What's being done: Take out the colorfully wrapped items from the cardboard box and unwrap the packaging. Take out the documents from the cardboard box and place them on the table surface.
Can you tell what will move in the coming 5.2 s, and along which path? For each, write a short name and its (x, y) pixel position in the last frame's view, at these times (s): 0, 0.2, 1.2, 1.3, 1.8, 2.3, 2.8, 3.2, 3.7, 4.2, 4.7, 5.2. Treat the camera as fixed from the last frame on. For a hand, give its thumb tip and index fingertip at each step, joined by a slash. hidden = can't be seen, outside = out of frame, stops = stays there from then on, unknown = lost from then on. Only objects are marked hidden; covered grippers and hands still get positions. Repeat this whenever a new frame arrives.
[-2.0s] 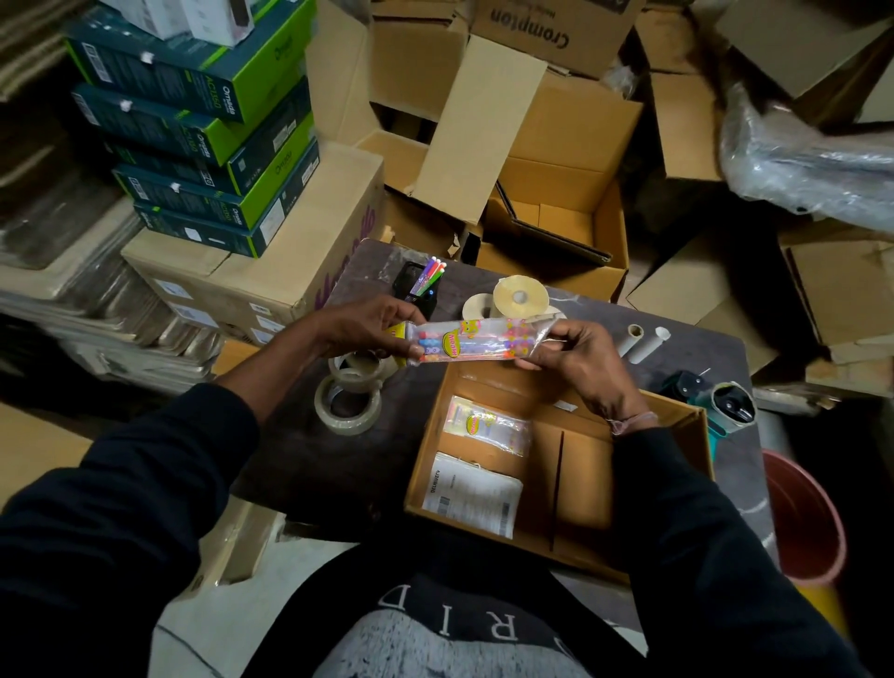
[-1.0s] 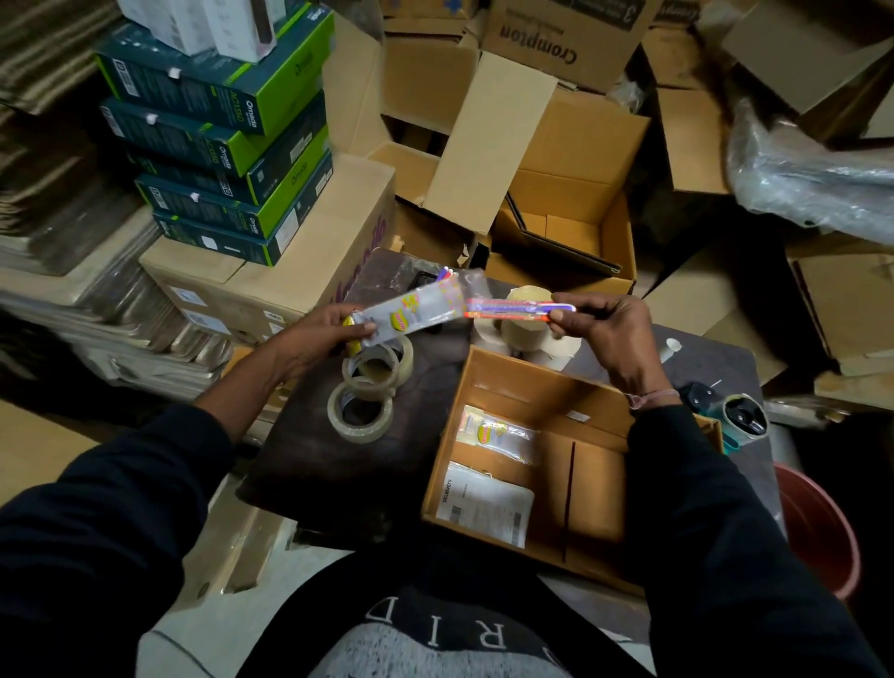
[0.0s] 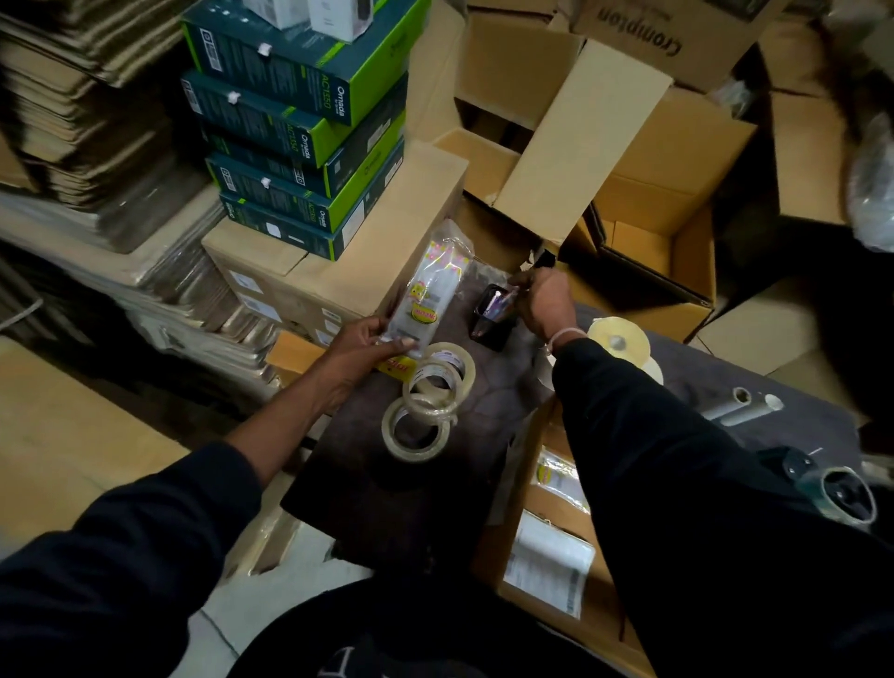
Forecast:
clear plastic pen wrapper with yellow header: (425, 299) (431, 296) (495, 390) (511, 406) (686, 507) (673, 591) (629, 575) (633, 589) stops
stack of white printed documents: (549, 563) (549, 563) (549, 563) (549, 563) (549, 563) (549, 563) (549, 563) (545, 562) (548, 563) (611, 550) (700, 447) (665, 418)
left hand: (416, 344)/(409, 333) (422, 343)/(416, 331) (492, 339)/(494, 335) (507, 343)/(510, 336) (627, 383)/(621, 374) (616, 440)/(619, 428) (608, 462)/(608, 446) (603, 465)/(606, 451) (600, 463)/(606, 450) (617, 447)/(615, 440) (651, 436)/(634, 415) (604, 414)/(602, 382)
right hand: (525, 293)/(520, 290) (527, 301)/(523, 302) (554, 336)/(581, 316) (577, 335)/(608, 321) (686, 406)/(682, 439) (663, 534)/(651, 558) (609, 544)/(606, 546) (568, 575)/(572, 531) (550, 562)/(560, 535) (627, 546)/(624, 524) (705, 470)/(690, 445) (698, 437)/(701, 435)

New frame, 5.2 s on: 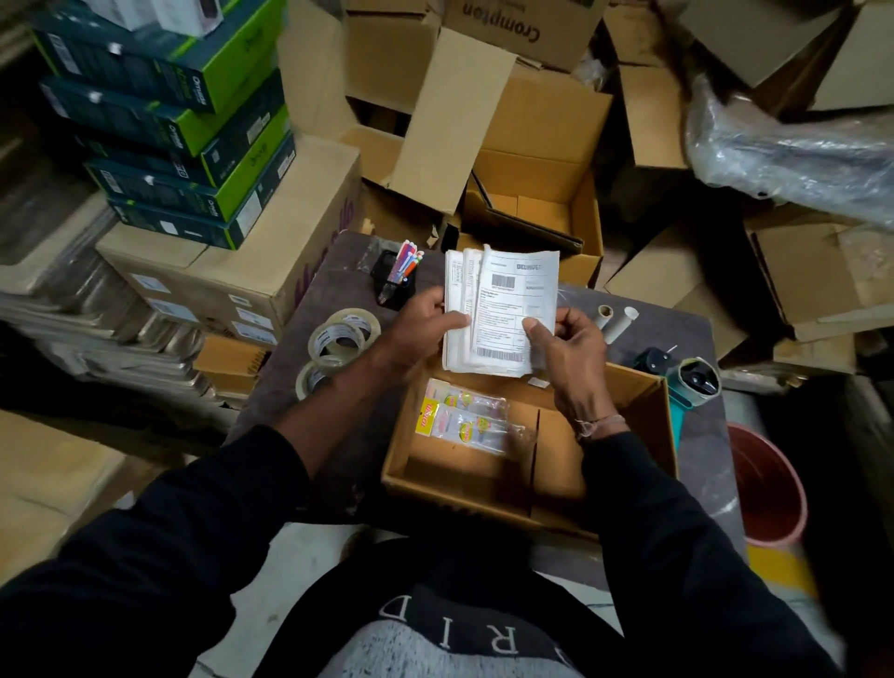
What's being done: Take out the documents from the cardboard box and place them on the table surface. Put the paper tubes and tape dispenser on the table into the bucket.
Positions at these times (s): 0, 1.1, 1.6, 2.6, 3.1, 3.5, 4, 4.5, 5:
stack of white printed documents: (501, 312) (493, 298) (474, 292) (459, 275) (457, 273) (388, 282) (288, 394) (276, 445) (308, 444)
left hand: (463, 324)/(463, 302) (446, 282)/(461, 278) (448, 301)/(447, 269) (435, 295)/(434, 257) (435, 272)/(431, 251) (365, 269)/(363, 264) (251, 368)/(252, 363) (242, 456)/(241, 449) (264, 399)/(260, 394)
right hand: (530, 324)/(538, 325) (533, 315)/(542, 292) (528, 295)/(520, 295) (482, 306)/(483, 282) (476, 305)/(482, 290) (417, 305)/(424, 307) (298, 353)/(295, 345) (296, 411)/(293, 401) (313, 381)/(313, 371)

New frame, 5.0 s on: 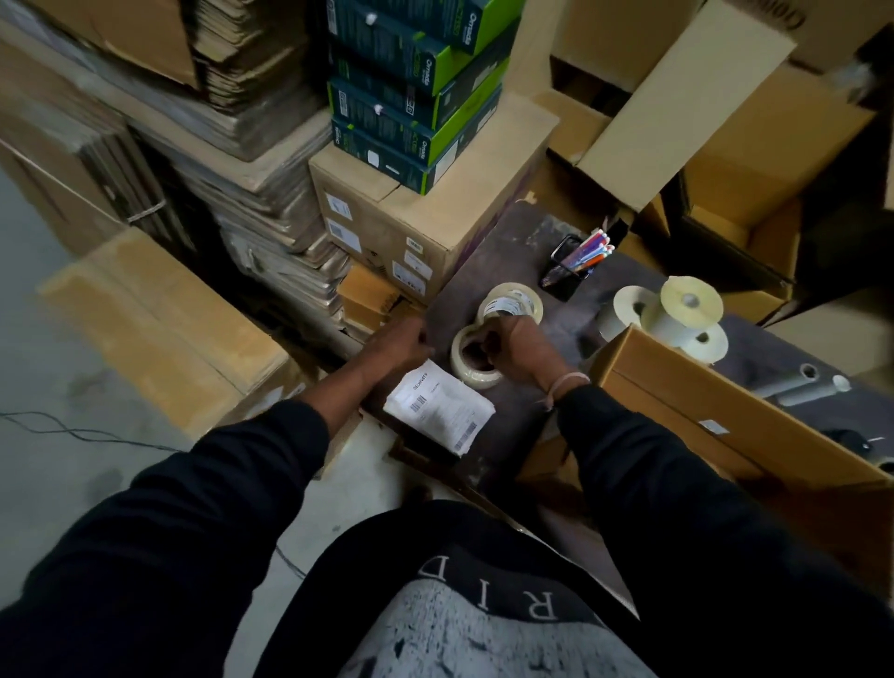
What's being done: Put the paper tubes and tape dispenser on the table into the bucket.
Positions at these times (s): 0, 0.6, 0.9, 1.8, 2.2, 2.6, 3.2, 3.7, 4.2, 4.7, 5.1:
paper tube with brown inside: (786, 380) (786, 380) (786, 380) (789, 381) (865, 394) outside outside outside stops
white paper tube: (813, 390) (813, 390) (808, 390) (794, 390) (856, 413) outside outside (834, 612) stops
left hand: (432, 351)/(426, 344) (657, 290)/(664, 286) (768, 327)/(775, 320) (814, 392)/(808, 376) outside outside outside outside outside/(885, 437) (889, 525)/(869, 437) outside/(873, 437)
right hand: (488, 350)/(486, 340) (751, 348)/(743, 332) (851, 392)/(855, 374) (860, 400)/(850, 392) outside outside outside outside outside outside outside

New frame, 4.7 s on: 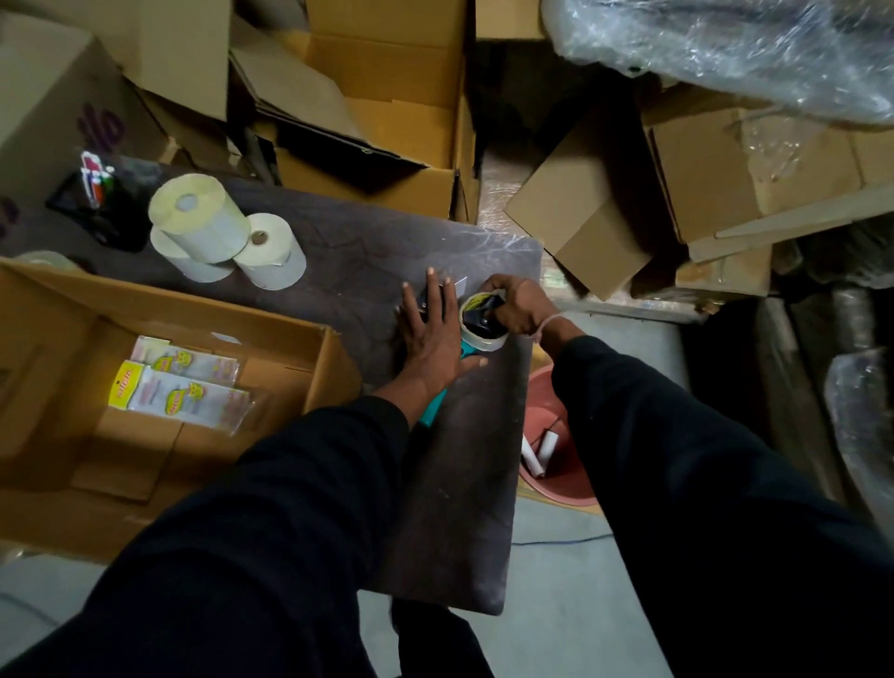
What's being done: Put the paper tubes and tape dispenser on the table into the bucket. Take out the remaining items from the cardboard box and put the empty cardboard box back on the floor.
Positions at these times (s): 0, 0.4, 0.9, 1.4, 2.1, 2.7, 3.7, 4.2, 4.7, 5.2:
clear plastic pen wrapper with yellow header: (179, 398) (179, 398) (179, 398) (179, 398) (179, 398) (179, 398) (179, 398) (190, 470) (142, 535) (546, 411)
white tape core with yellow lining: (483, 320) (484, 318) (511, 300) (586, 429) (522, 460) hidden hidden hidden hidden hidden
open brown cardboard box: (154, 412) (154, 412) (154, 412) (154, 412) (154, 412) (121, 435) (129, 495) (179, 497) (146, 515) (205, 521)
left hand: (488, 361)/(444, 282) (494, 361)/(445, 281) (494, 366)/(445, 280) (488, 394)/(475, 312) (488, 380)/(488, 292) (203, 301)/(210, 261) (145, 374)/(183, 340) (125, 388)/(152, 362) (175, 385)/(214, 369) (301, 418)/(339, 403)
right hand: (504, 305)/(492, 300) (495, 314)/(487, 299) (531, 294)/(526, 291) (605, 446)/(595, 442) (548, 400)/(545, 399) (273, 369)/(306, 386) (307, 417)/(329, 388) (252, 433)/(277, 414) (131, 539)/(193, 505) (574, 467)/(580, 476)

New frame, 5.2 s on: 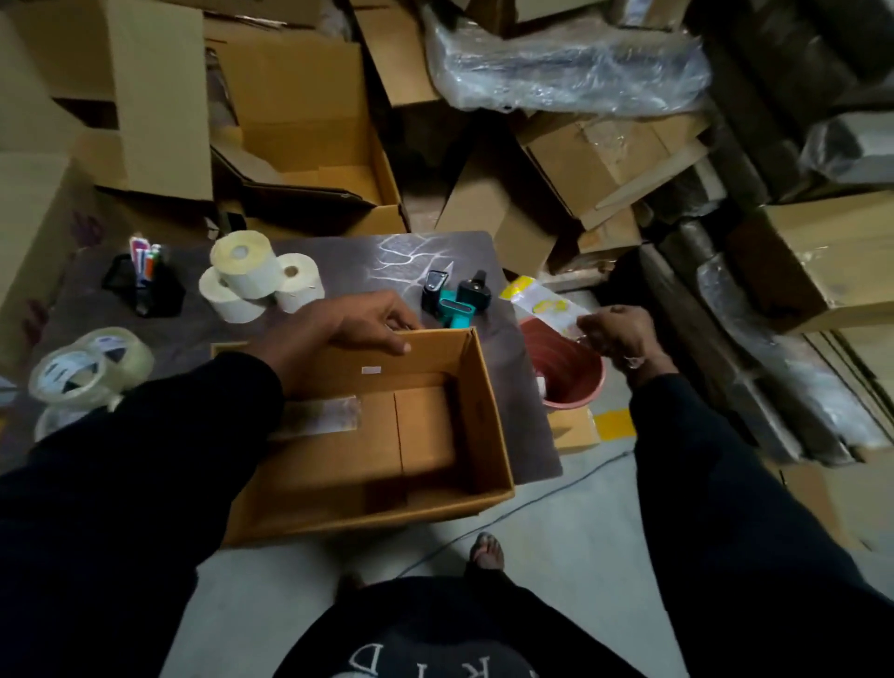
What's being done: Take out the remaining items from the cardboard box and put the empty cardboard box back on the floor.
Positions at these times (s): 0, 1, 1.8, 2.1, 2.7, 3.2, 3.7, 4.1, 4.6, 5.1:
clear plastic pen wrapper with yellow header: (549, 308) (547, 355) stops
clear plastic pen wrapper with yellow header: (319, 417) (319, 417) (325, 421) (357, 401) (547, 355) (546, 362) hidden hidden hidden hidden
open brown cardboard box: (366, 433) (362, 429) (393, 420) (388, 425) (375, 425) (364, 433) (372, 427) (390, 442) (523, 448) (692, 477)
left hand: (407, 348)/(424, 336) (368, 348)/(377, 342) (298, 347)/(284, 355) (310, 346)/(298, 352) (422, 347)/(423, 340) (404, 359)/(413, 350) (396, 357)/(403, 345) (392, 359)/(394, 341) (521, 366)/(512, 362) (669, 423)/(665, 435)
right hand: (580, 324)/(586, 323) (510, 276)/(505, 278) (347, 428)/(343, 408) (373, 401)/(373, 398) (564, 334)/(576, 319) (578, 336)/(567, 330) (526, 321)/(523, 329) (490, 351)/(495, 374) (663, 411)/(681, 379) (802, 486)/(820, 474)

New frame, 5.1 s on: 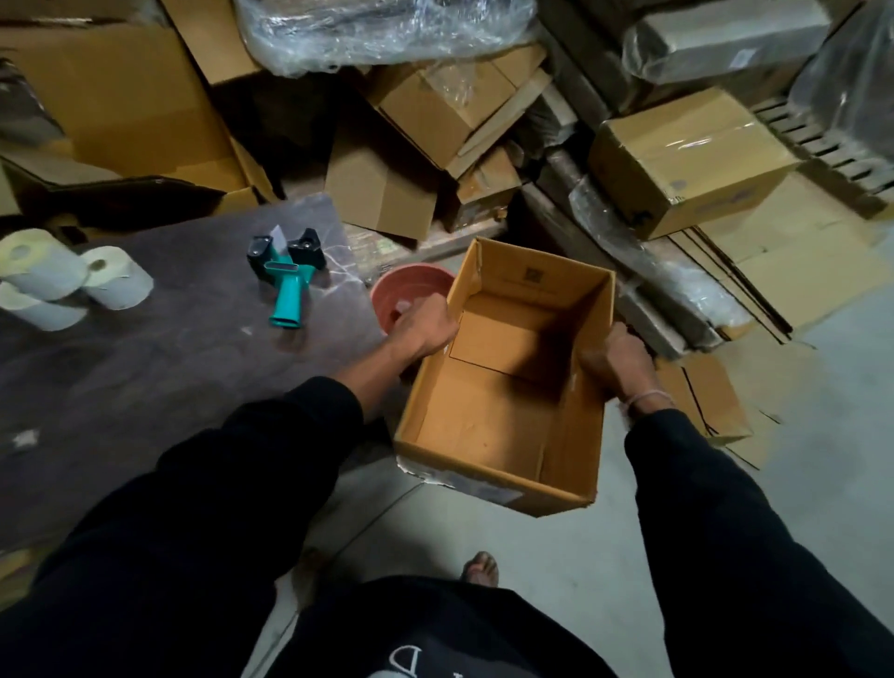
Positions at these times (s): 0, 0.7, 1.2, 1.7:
open brown cardboard box: (510, 375) (524, 438) (506, 444) (477, 429)
left hand: (454, 324)/(451, 336) (479, 406)/(484, 394) (482, 416)/(481, 396) (466, 424)/(466, 408)
right hand: (583, 355)/(604, 341) (570, 454)/(580, 462) (534, 475)/(531, 472) (500, 460)/(499, 457)

